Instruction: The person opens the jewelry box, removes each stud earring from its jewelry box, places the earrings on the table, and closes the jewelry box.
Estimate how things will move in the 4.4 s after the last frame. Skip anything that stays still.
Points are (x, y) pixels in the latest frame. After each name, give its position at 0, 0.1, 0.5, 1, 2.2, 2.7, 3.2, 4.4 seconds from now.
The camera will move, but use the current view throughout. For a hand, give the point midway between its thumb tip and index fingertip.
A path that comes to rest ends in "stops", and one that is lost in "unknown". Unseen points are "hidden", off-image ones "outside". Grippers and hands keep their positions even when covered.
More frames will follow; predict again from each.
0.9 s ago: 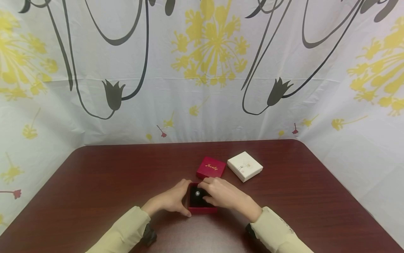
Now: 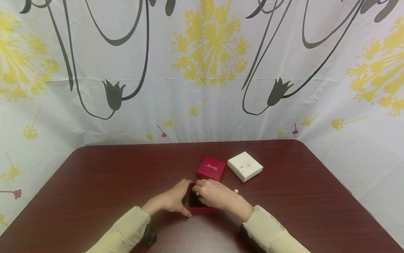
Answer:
pearl stud earring: (198, 193) (198, 194) hidden hidden (200, 191) (203, 188) (210, 184) (225, 181)
right hand: (201, 196) (200, 196) (200, 196) (201, 196) (204, 193) (207, 189) (213, 186) (227, 183)

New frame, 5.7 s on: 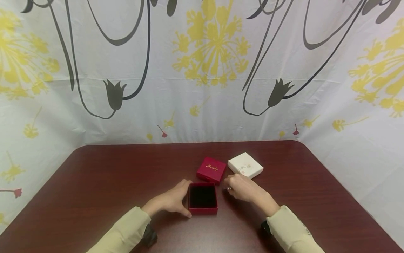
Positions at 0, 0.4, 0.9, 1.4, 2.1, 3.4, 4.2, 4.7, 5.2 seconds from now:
right hand: (233, 189) (233, 190) (234, 192) (233, 192) (232, 191) (221, 181) (219, 176) (218, 174) (216, 173)

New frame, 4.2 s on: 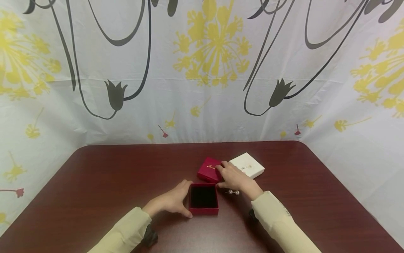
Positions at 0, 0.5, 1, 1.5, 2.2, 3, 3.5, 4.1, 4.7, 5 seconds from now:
red jewelry box lid with gold lettering: (213, 169) (213, 169) (212, 170) (212, 169) (213, 166) (211, 170) (208, 177) (205, 185) (204, 191) (204, 191)
right hand: (220, 177) (219, 174) (217, 173) (216, 173) (218, 170) (216, 174) (214, 181) (212, 190) (211, 194) (211, 196)

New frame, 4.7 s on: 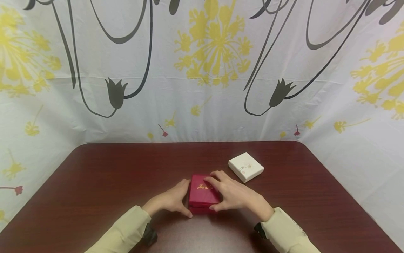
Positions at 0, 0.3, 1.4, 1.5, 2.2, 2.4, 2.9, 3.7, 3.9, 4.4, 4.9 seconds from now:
right hand: (211, 194) (211, 195) (210, 197) (211, 197) (207, 199) (205, 200) (202, 198) (201, 198) (201, 198) (207, 199) (211, 199)

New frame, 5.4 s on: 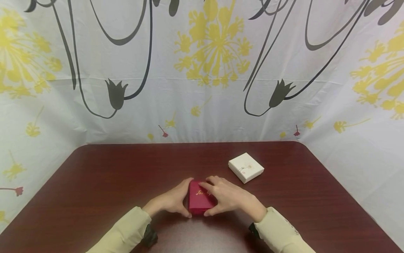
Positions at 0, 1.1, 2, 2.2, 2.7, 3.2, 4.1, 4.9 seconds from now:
red jewelry box base with black lining: (199, 214) (199, 214) (199, 214) (199, 214) (199, 214) (199, 214) (202, 216) (198, 205)

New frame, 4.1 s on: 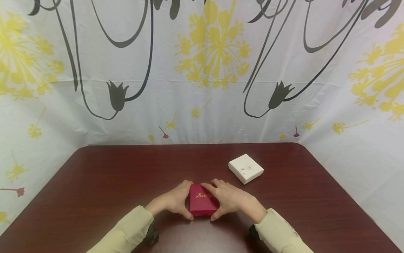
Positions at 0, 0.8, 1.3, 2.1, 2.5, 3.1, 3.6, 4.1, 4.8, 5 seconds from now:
red jewelry box lid with gold lettering: (204, 197) (199, 189) (192, 178) (182, 165) (179, 162) (174, 159) stops
red jewelry box base with black lining: (203, 215) (199, 205) (193, 193) (185, 177) (182, 173) (178, 169) (178, 169) (178, 168) (183, 166) (182, 167)
left hand: (197, 203) (196, 191) (190, 182) (181, 169) (178, 167) (172, 166) (170, 163) (173, 163) (183, 154) (188, 154)
right hand: (210, 201) (206, 191) (200, 180) (196, 166) (195, 165) (190, 164) (188, 165) (191, 164) (207, 163) (213, 163)

